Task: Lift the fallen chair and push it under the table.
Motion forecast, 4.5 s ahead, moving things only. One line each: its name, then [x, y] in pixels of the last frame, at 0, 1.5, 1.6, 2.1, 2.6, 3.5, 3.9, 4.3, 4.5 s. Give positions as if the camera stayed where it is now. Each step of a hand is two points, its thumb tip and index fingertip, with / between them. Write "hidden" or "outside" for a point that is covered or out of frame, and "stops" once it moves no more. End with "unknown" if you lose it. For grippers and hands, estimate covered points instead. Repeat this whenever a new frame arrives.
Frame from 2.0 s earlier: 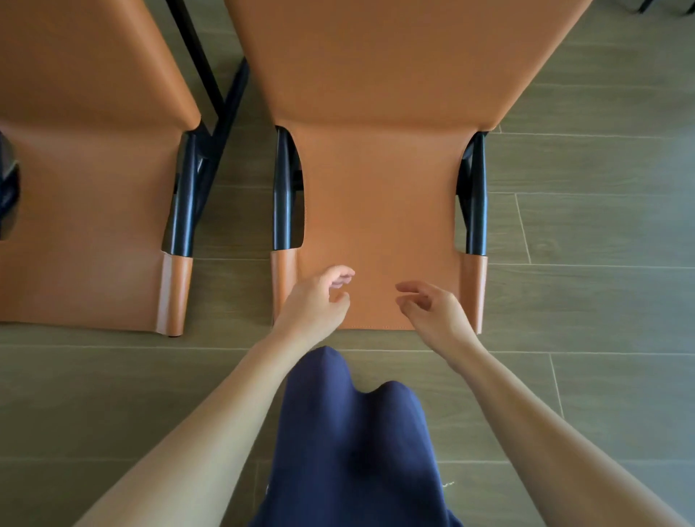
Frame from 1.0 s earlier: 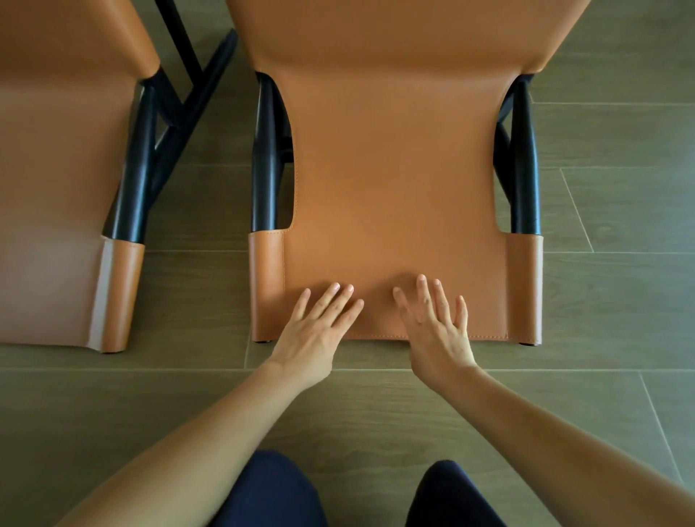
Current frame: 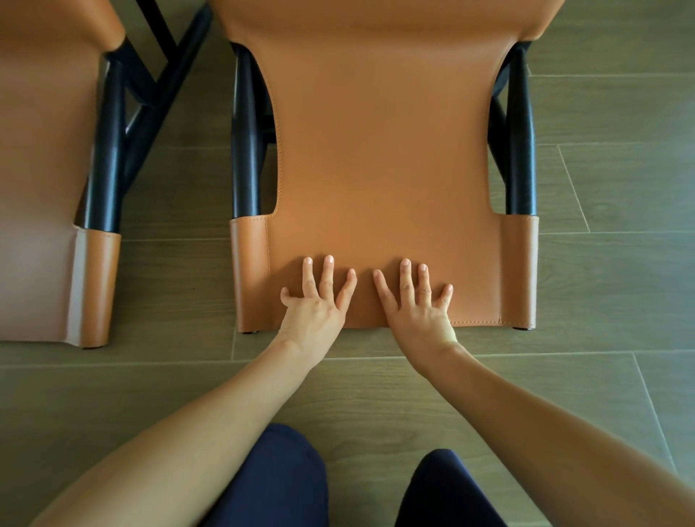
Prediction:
tan leather chair with black frame: [382, 103] outside outside outside outside outside outside outside outside

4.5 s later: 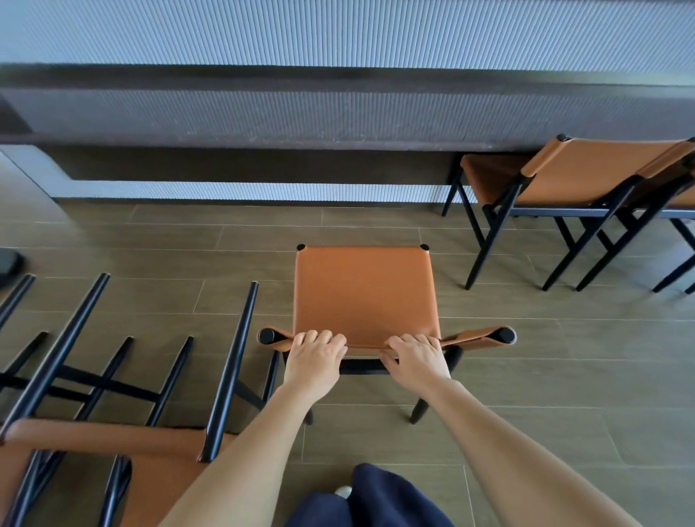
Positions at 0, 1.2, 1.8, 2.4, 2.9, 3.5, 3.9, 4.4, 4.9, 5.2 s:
tan leather chair with black frame: [366, 311] [372, 311] [378, 297] [382, 264] [381, 237] [377, 190] [376, 171] [378, 155] [405, 121] [418, 109]
left hand: [339, 342]/[339, 341] [339, 321]/[336, 334] [349, 315]/[340, 316] [348, 266]/[345, 261] [348, 219]/[345, 215] [347, 156]/[348, 154] [347, 134]/[348, 135] [346, 121]/[346, 122] [373, 90]/[373, 86] [390, 90]/[386, 85]
right hand: [380, 349]/[385, 342] [429, 326]/[430, 333] [426, 319]/[426, 321] [422, 267]/[425, 262] [421, 221]/[424, 215] [415, 166]/[413, 169] [417, 144]/[410, 145] [412, 129]/[406, 135] [435, 97]/[430, 105] [446, 96]/[449, 90]

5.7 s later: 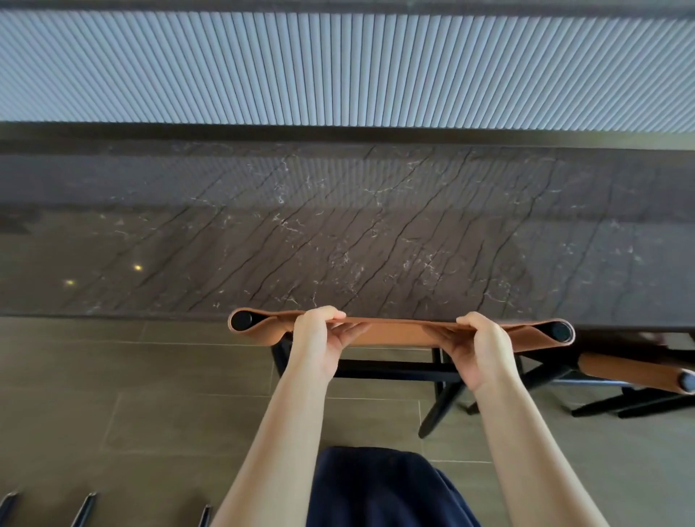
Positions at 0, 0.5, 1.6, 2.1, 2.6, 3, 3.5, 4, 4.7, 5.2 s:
tan leather chair with black frame: [400, 342] [399, 347] [400, 355] [394, 358] [299, 403] stops
left hand: [347, 319]/[339, 305] [321, 292]/[332, 307] [352, 365]/[349, 354] [352, 365]/[347, 352] [330, 399]/[330, 384] outside outside unknown
right hand: [451, 320]/[456, 316] [441, 320]/[443, 322] [444, 369]/[449, 356] [442, 362]/[445, 360] [446, 377]/[434, 384] [380, 464]/[367, 464] outside unknown

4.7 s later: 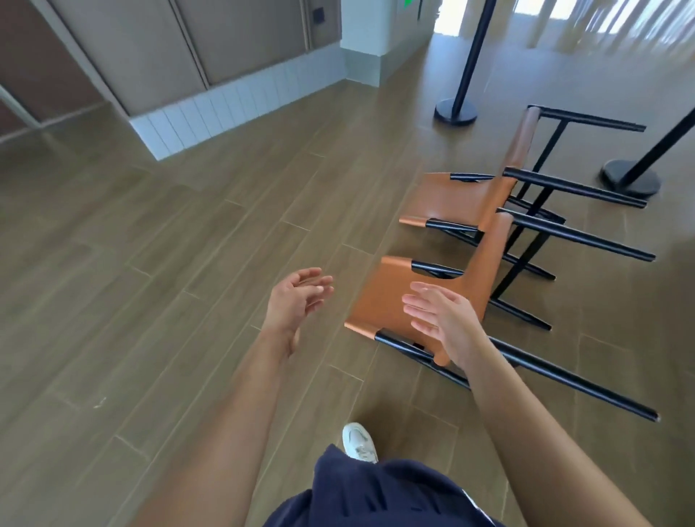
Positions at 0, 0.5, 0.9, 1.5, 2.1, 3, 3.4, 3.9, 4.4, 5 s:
left hand: [314, 292]/[320, 272] [268, 246]/[271, 229] [243, 182]/[249, 169] [283, 118]/[290, 109] [341, 91]/[350, 84] [370, 103]/[379, 104] [378, 113]/[387, 115] [392, 138]/[395, 140] [387, 201]/[389, 202] [385, 258]/[389, 260]
right hand: [418, 288]/[407, 285] [356, 235]/[349, 234] [330, 194]/[327, 191] [355, 147]/[351, 142] [391, 127]/[387, 121] [364, 146]/[372, 142] [366, 155]/[375, 153] [372, 171]/[380, 169] [373, 222]/[379, 219] [378, 275]/[385, 275]

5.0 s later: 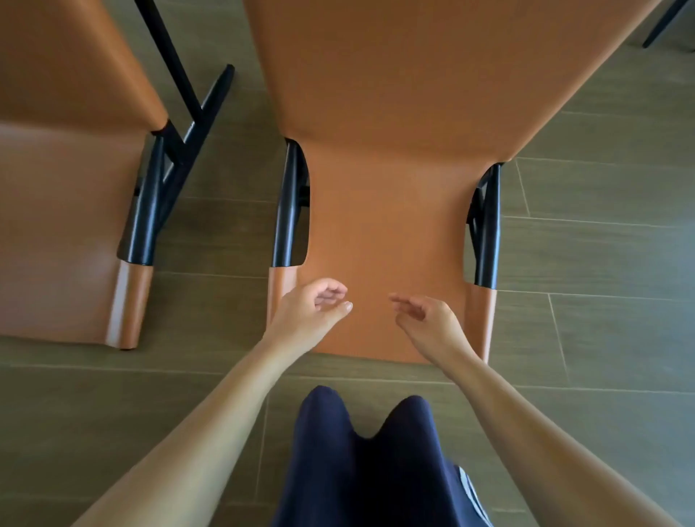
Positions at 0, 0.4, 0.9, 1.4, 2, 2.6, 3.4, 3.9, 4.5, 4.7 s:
tan leather chair with black frame: [396, 158] [396, 158] [396, 158] [393, 176] [392, 174] [392, 166] outside outside outside outside
left hand: [351, 302]/[350, 291] [352, 325]/[353, 300] [329, 347]/[352, 313] [322, 354]/[349, 316] [316, 347]/[350, 315] [303, 350]/[351, 311] [220, 315]/[404, 184] unknown
right hand: [398, 313]/[386, 295] [375, 324]/[371, 294] [381, 353]/[371, 310] [377, 360]/[362, 315] [415, 356]/[391, 318] [435, 361]/[393, 314] outside/[549, 206] unknown

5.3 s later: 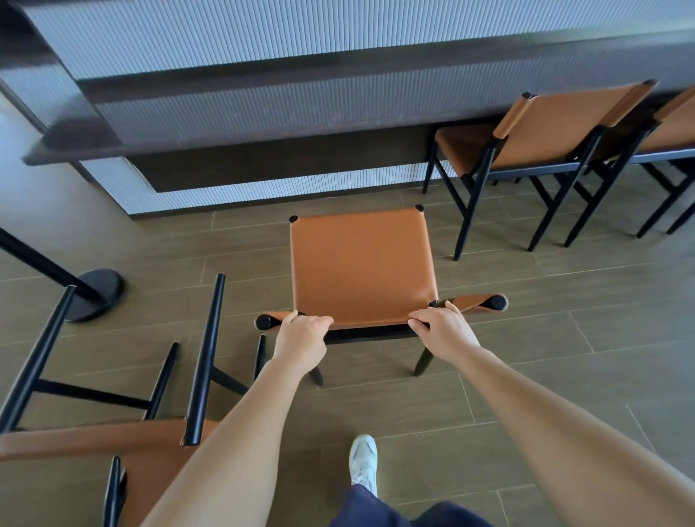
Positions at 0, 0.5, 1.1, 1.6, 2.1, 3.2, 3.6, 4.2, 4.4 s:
tan leather chair with black frame: [364, 285] [355, 258] [357, 248] [357, 241] [361, 244] [365, 204] [364, 189] [357, 155] [355, 147]
left hand: [309, 330]/[330, 318] [314, 288]/[328, 281] [314, 272]/[329, 268] [315, 258]/[330, 265] [333, 255]/[331, 274] [334, 209]/[334, 210] [332, 179]/[330, 181] [330, 135]/[330, 132] [330, 127]/[330, 123]
right hand: [414, 315]/[409, 313] [406, 278]/[403, 278] [401, 264]/[396, 265] [425, 272]/[420, 268] [404, 260]/[407, 264] [398, 210]/[403, 210] [393, 180]/[399, 180] [389, 137]/[390, 135] [388, 130]/[388, 127]

